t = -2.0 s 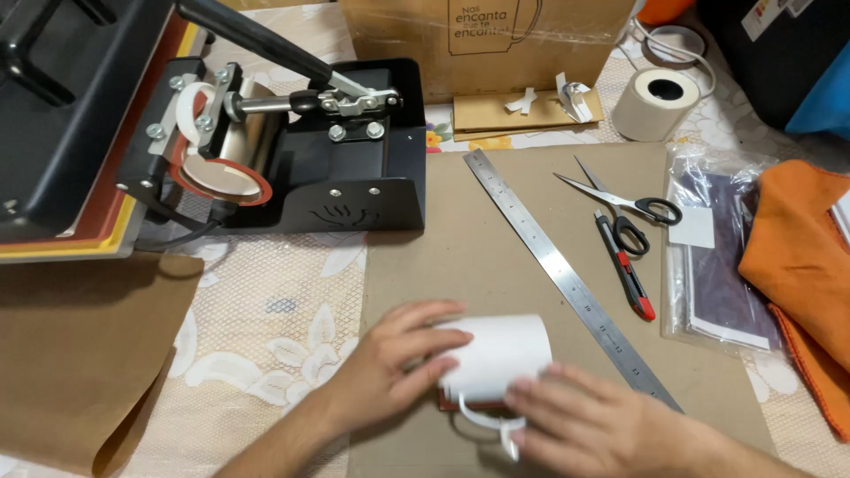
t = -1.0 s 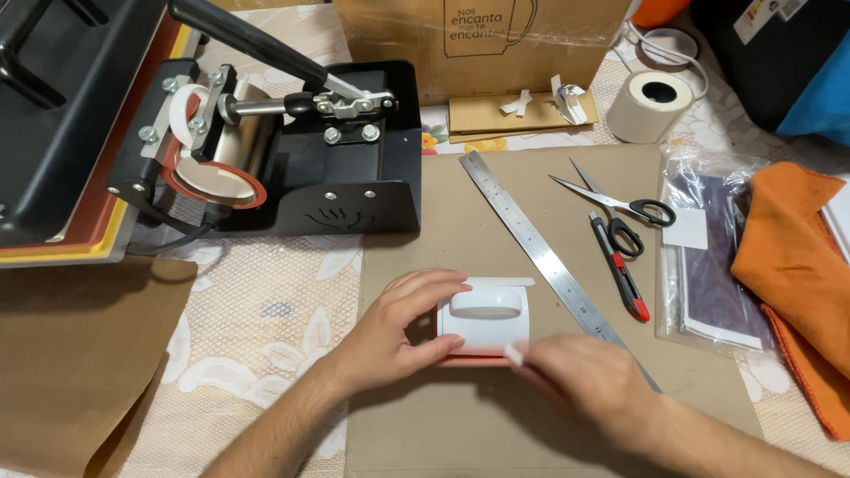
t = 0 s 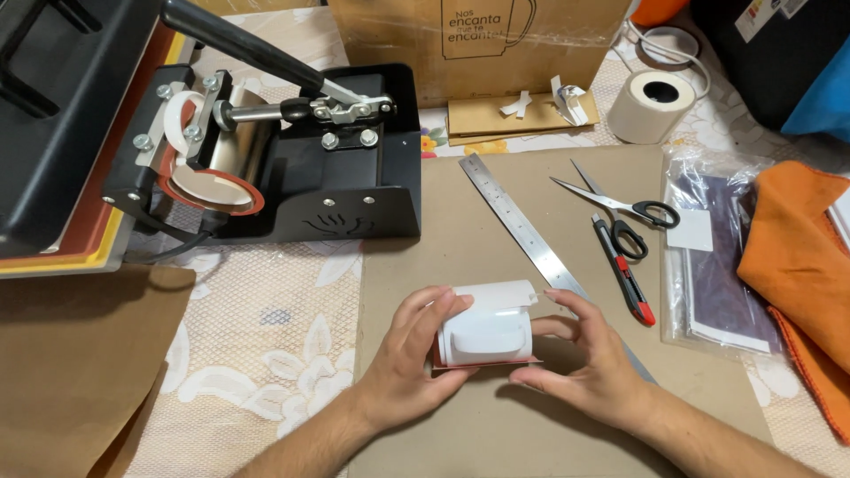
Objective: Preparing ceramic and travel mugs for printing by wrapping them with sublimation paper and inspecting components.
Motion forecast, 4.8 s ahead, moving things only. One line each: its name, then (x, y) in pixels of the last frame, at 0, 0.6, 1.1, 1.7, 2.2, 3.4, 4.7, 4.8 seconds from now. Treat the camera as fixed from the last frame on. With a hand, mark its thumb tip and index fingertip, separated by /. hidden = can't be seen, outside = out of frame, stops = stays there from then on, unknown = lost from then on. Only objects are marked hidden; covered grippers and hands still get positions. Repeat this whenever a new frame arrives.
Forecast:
white mug: (486, 332) (488, 322) (488, 192) (477, 197) (487, 193) (482, 203) (522, 190) (532, 136)
sublimation paper with salmon print: (483, 364) (484, 287) (449, 240) (420, 181) (432, 176) (425, 186) (444, 259) (498, 198)
small piece of white tape: (552, 295) (560, 301) (621, 175) (586, 34) (559, 48) (693, 57) outside (799, 127)
left hand: (468, 361)/(449, 298) (471, 365)/(414, 275) (475, 272)/(474, 168) (399, 226)/(438, 82) (389, 262)/(408, 184) (467, 236)/(484, 144) (511, 152)/(511, 111) (566, 226)/(512, 111)
right hand: (516, 381)/(550, 295) (524, 367)/(559, 303) (530, 274)/(611, 181) (545, 217)/(597, 45) (537, 217)/(567, 60) (540, 243)/(702, 57) (805, 147)/outside (775, 156)/(807, 117)

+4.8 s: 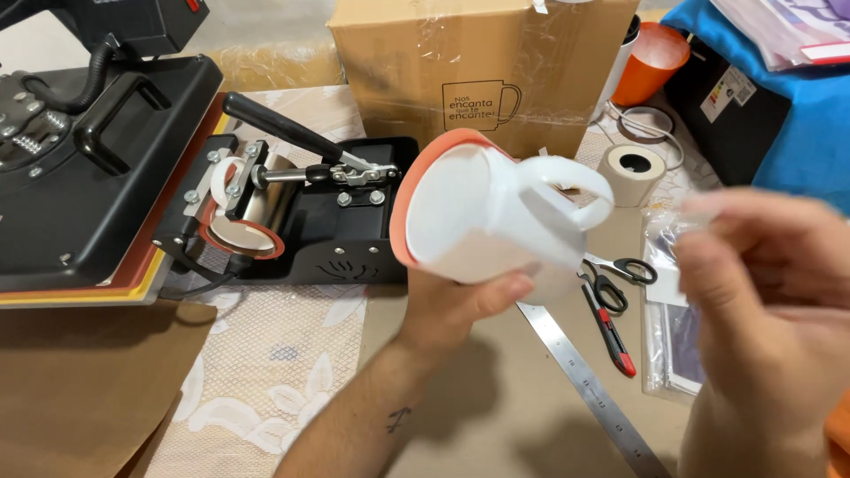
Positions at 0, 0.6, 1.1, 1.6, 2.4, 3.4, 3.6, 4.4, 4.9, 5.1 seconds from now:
white mug: (498, 212) (478, 218) (478, 223) (485, 230) (511, 225) (518, 260) (501, 254) (526, 206) (465, 307) (464, 327)
sublimation paper with salmon print: (471, 260) (472, 278) (476, 281) (477, 295) (500, 271) (492, 329) (489, 312) (511, 200) (458, 349) (457, 364)
small piece of white tape: (691, 215) (558, 264) (548, 260) (542, 282) hidden hidden hidden hidden hidden hidden
left hand: (524, 285)/(485, 192) (528, 288)/(496, 204) (538, 290)/(507, 209) (538, 315)/(529, 223) (529, 314)/(502, 194) (506, 372)/(525, 187) (493, 333)/(513, 187) (422, 227)/(476, 158) (492, 364)/(468, 259) (489, 385)/(453, 284)
right hand: (675, 236)/(698, 207) (560, 261)/(569, 267) (552, 256)/(568, 262) (545, 270)/(620, 256) (545, 291)/(604, 216) (612, 281)/(624, 314) (588, 260)/(616, 317) (549, 260)/(573, 251) (508, 335)/(513, 307) (501, 347)/(504, 340)

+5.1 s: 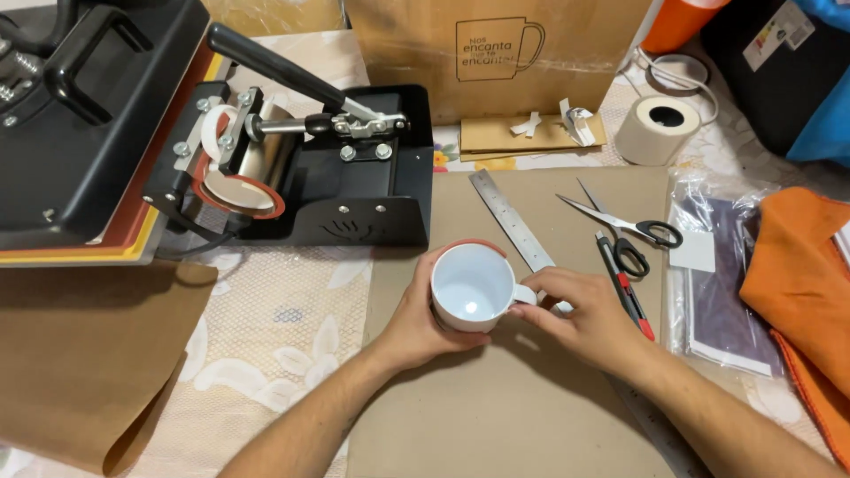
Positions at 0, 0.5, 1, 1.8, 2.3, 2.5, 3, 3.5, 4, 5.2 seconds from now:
white mug: (473, 287) (471, 290) (472, 292) (494, 272) (492, 269) (504, 258) (489, 281) (478, 295) (475, 316) (494, 279)
sublimation paper with salmon print: (465, 325) (465, 329) (466, 331) (491, 263) (487, 262) (490, 261) (442, 279) (468, 305) (441, 306) (487, 304)
left hand: (498, 347)/(462, 242) (443, 348)/(443, 245) (374, 285)/(431, 242) (477, 323)/(481, 317) (475, 338)/(474, 320) (481, 347)/(451, 280) (467, 328)/(441, 241) (461, 334)/(452, 254) (431, 294)/(486, 290) (459, 312)/(456, 242)
right hand: (512, 308)/(515, 301) (543, 290)/(531, 266) (519, 302)/(518, 307) (551, 265)/(540, 288) (547, 277)/(537, 304) (549, 284)/(534, 306) (535, 323)/(526, 333) (536, 303)/(529, 325) (545, 297)/(550, 264) (518, 314)/(544, 283)

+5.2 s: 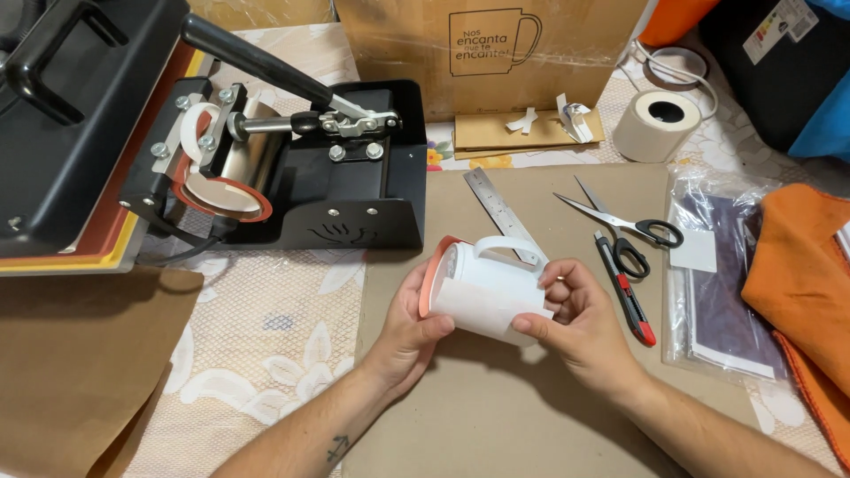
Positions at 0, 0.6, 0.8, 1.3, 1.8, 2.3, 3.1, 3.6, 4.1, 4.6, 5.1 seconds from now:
white mug: (491, 285) (467, 303) (467, 308) (467, 308) (464, 312) (464, 314) (467, 338) (471, 344) (469, 350) (468, 408) (388, 406)
sublimation paper with salmon print: (485, 311) (484, 331) (483, 337) (482, 335) (485, 342) (487, 342) (449, 296) (453, 303) (453, 308) (420, 389) (350, 376)
small piece of white tape: hidden (523, 319) (521, 320) (517, 322) (513, 323) (516, 318) (524, 338) (522, 344) (553, 325) (408, 218) (392, 197)
left hand: (456, 323)/(452, 246) (483, 358)/(448, 264) (487, 363)/(456, 268) (486, 364)/(456, 268) (486, 365)/(449, 268) (482, 369)/(449, 269) (470, 354)/(436, 290) (469, 356)/(438, 294) (468, 358)/(440, 304) (356, 459)/(410, 374) (344, 402)/(340, 366)
right hand: (517, 320)/(542, 288) (509, 332)/(533, 321) (511, 329)/(528, 317) (506, 334)/(525, 321) (523, 323)/(526, 323) (534, 314)/(532, 316) (528, 355)/(524, 342) (538, 345)/(533, 340) (573, 315)/(571, 325) (421, 228)/(419, 220) (394, 213)/(396, 203)

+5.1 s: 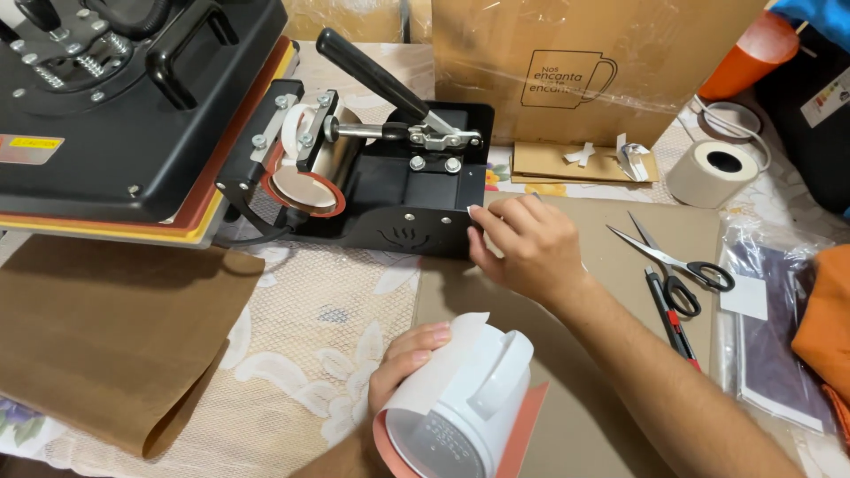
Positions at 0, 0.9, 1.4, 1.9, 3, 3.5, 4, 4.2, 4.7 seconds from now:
white mug: (467, 405) (565, 331) (536, 319) (542, 307) (534, 329) (534, 330) (547, 335) (549, 365) (544, 341)
sublimation paper with salmon print: (432, 372) (515, 311) (485, 288) (481, 281) (487, 275) (492, 279) (462, 300) (475, 302) (492, 327)
left hand: (425, 396)/(422, 362) (410, 317)/(455, 337) (488, 326)/(481, 289) (499, 320)/(482, 276) (501, 310)/(495, 267) (504, 317)/(498, 272) (507, 384)/(506, 289) (494, 412)/(506, 288) (497, 363)/(527, 310)
right hand: (472, 224)/(475, 215) (626, 361)/(601, 351) (591, 353)/(583, 339) (586, 344)/(576, 321) (590, 350)/(573, 333) (590, 352)/(572, 340) (615, 407)/(569, 390) (588, 433)/(561, 418) (603, 402)/(565, 388)

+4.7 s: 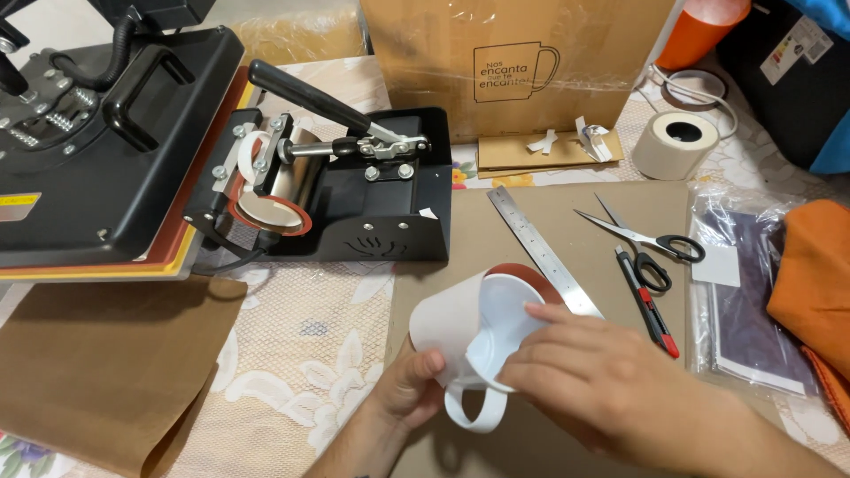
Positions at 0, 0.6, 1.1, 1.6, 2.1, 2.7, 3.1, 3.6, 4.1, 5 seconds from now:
white mug: (489, 335) (482, 338) (478, 324) (485, 324) (506, 296) (502, 300) (500, 296) (495, 290) (494, 291) (514, 342)
sublimation paper with salmon print: (446, 325) (460, 298) (472, 299) (480, 304) (507, 279) (503, 283) (500, 283) (495, 280) (496, 283) (522, 335)
left hand: (445, 361)/(485, 305) (470, 337)/(478, 287) (487, 343)/(470, 281) (473, 334)/(472, 287) (465, 347)/(449, 267) (455, 329)/(444, 268) (458, 331)/(440, 266) (464, 335)/(431, 268) (460, 337)/(408, 270) (453, 375)/(436, 270)
right hand: (534, 388)/(502, 378) (532, 344)/(510, 340) (504, 348)/(502, 348) (511, 322)/(506, 340) (539, 297)/(524, 297) (524, 301)/(511, 297) (521, 315)/(513, 302) (511, 323)/(509, 303) (525, 323)/(516, 310) (561, 324)/(534, 279)

